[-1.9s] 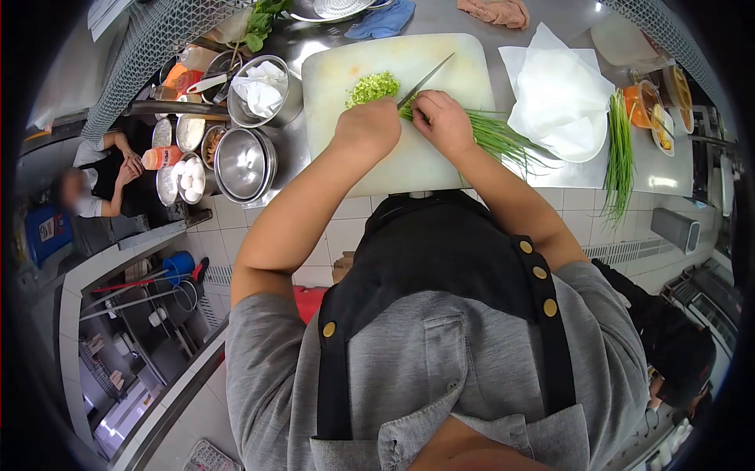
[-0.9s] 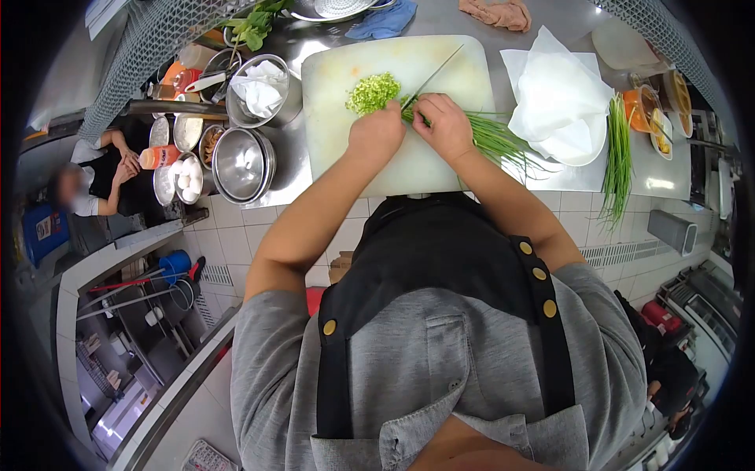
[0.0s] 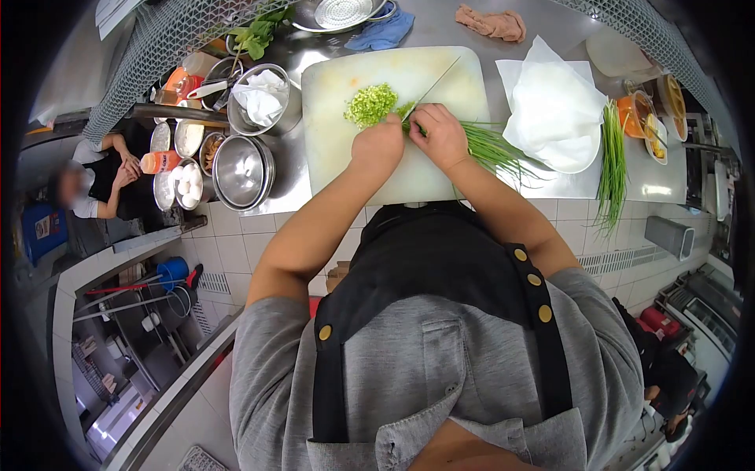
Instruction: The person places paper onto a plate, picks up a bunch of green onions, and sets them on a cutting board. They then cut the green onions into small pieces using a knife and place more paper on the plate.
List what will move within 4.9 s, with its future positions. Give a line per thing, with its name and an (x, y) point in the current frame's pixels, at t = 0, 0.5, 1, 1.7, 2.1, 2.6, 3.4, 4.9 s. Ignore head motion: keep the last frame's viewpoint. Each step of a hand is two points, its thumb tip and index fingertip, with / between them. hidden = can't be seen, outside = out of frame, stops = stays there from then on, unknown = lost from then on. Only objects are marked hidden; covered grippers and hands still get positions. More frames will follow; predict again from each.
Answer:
chef's knife with orange handle: (413, 107) (414, 106) (414, 107) (413, 111) (383, 108) (399, 103) (399, 109) (400, 111)
left hand: (393, 138)/(387, 132) (395, 134)/(389, 130) (397, 135)/(389, 129) (399, 139)/(390, 132) (370, 134)/(360, 128) (388, 127)/(377, 120) (379, 138)/(372, 133) (381, 136)/(376, 133)
right hand: (416, 126)/(417, 121) (416, 125)/(417, 121) (417, 126)/(418, 122) (418, 137)/(414, 123) (407, 130)/(401, 117) (408, 130)/(408, 124) stops

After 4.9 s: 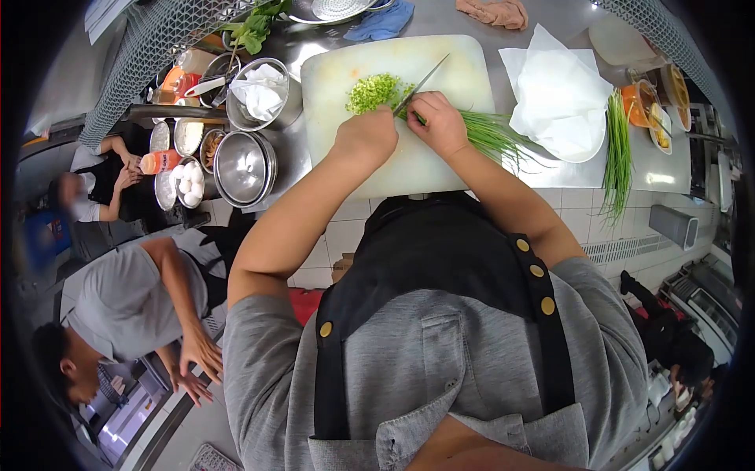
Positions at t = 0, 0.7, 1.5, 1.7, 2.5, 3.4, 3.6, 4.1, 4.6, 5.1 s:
chef's knife with orange handle: (403, 101) (409, 101) (408, 97) (410, 99) (408, 102) (387, 96) (405, 99) (406, 96) (416, 90) (409, 99)
left hand: (384, 128)/(379, 124) (392, 130)/(383, 125) (392, 123)/(383, 117) (393, 128)/(384, 123) (389, 127)/(384, 124) (372, 121)/(362, 117) (393, 128)/(383, 121) (395, 120)/(385, 115) (398, 112)/(392, 110) (389, 123)/(383, 121)

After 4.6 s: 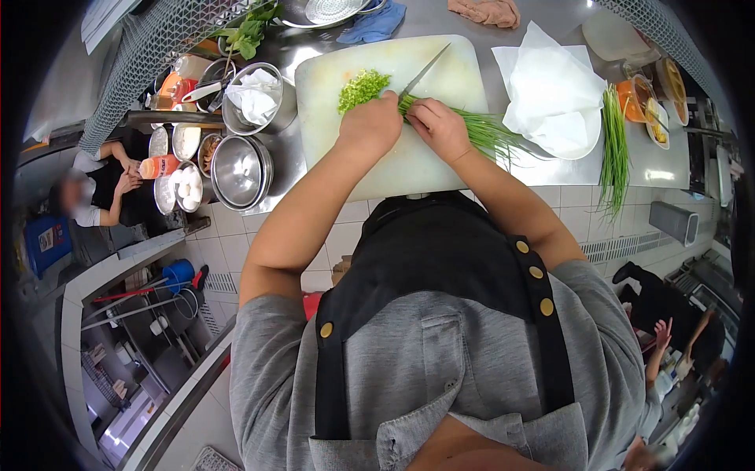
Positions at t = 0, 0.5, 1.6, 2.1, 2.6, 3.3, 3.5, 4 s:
chef's knife with orange handle: (407, 91) (400, 100) (402, 105) (399, 102) (397, 104) (405, 103) stops
left hand: (390, 113)/(384, 111) (381, 124)/(375, 122) (383, 136)/(377, 131) (384, 131)/(376, 127) (376, 129)/(372, 127) (389, 134)/(381, 131) (386, 125)/(379, 121) (390, 125)/(381, 120)

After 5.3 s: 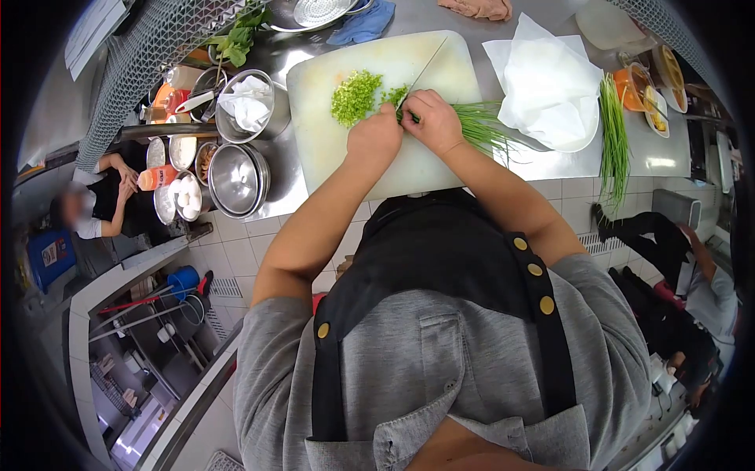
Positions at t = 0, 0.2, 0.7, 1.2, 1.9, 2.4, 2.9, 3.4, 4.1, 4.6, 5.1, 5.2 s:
chef's knife with orange handle: (405, 97) (399, 101) (403, 101) (384, 100) (393, 96) (371, 84) (333, 117) (333, 120) (319, 124) (297, 145) (296, 140) (309, 133)
bunch of green onions: (460, 121) (459, 121) (456, 126) (443, 120) (449, 123) (480, 129) (424, 133) stops
left hand: (391, 126)/(381, 124) (387, 127)/(377, 124) (394, 129)/(382, 125) (375, 128)/(364, 124) (371, 126)/(366, 122) (336, 131)/(325, 115) (323, 142)/(300, 131) (322, 148)/(301, 137) (309, 157)/(287, 149) (290, 178)/(269, 173) (288, 185)/(279, 179) (302, 172)/(301, 168)
right hand: (408, 114)/(410, 111) (408, 114)/(411, 111) (409, 127)/(408, 114) (394, 122)/(393, 100) (407, 125)/(404, 117) (409, 124)/(417, 110) (367, 107)/(344, 69) (340, 143)/(314, 122) (345, 136)/(317, 121) (349, 121)/(321, 107) (386, 70)/(386, 59) (398, 81)/(398, 68)

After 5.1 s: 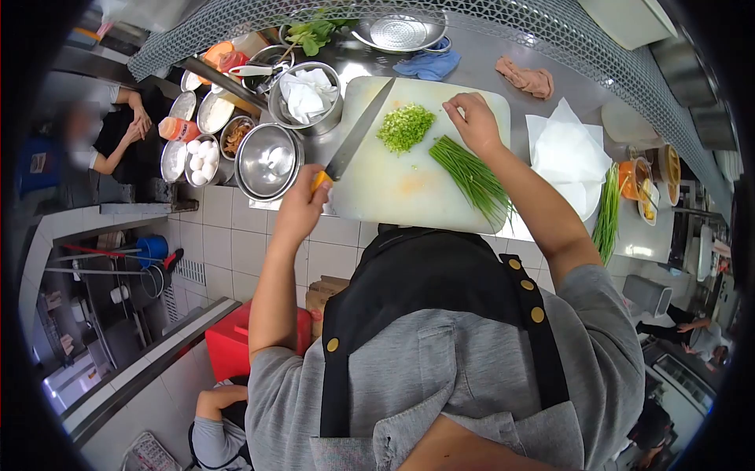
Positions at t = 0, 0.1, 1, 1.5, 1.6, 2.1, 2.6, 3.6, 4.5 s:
chef's knife with orange handle: (350, 145) (365, 143) (409, 189) (420, 157) (428, 155) (444, 143) (443, 148) (448, 148) (484, 187)
bunch of green onions: (468, 175) (468, 175) (498, 187) (493, 185) (497, 188) (490, 185) stops
left hand: (329, 184)/(320, 175) (347, 177)/(344, 173) (380, 212)/(373, 204) (385, 182)/(379, 179) (390, 180)/(384, 177) (400, 169)/(397, 163) (403, 170)/(402, 162) (407, 191)/(420, 163) (523, 258)/(533, 248)
right hand: (446, 113)/(448, 104) (454, 126)/(456, 115) (467, 173)/(474, 151) (464, 169)/(473, 149) (475, 172)/(488, 150) (579, 211)/(572, 200) (578, 187)/(575, 184) (548, 220)/(506, 183) (593, 288)/(593, 280)

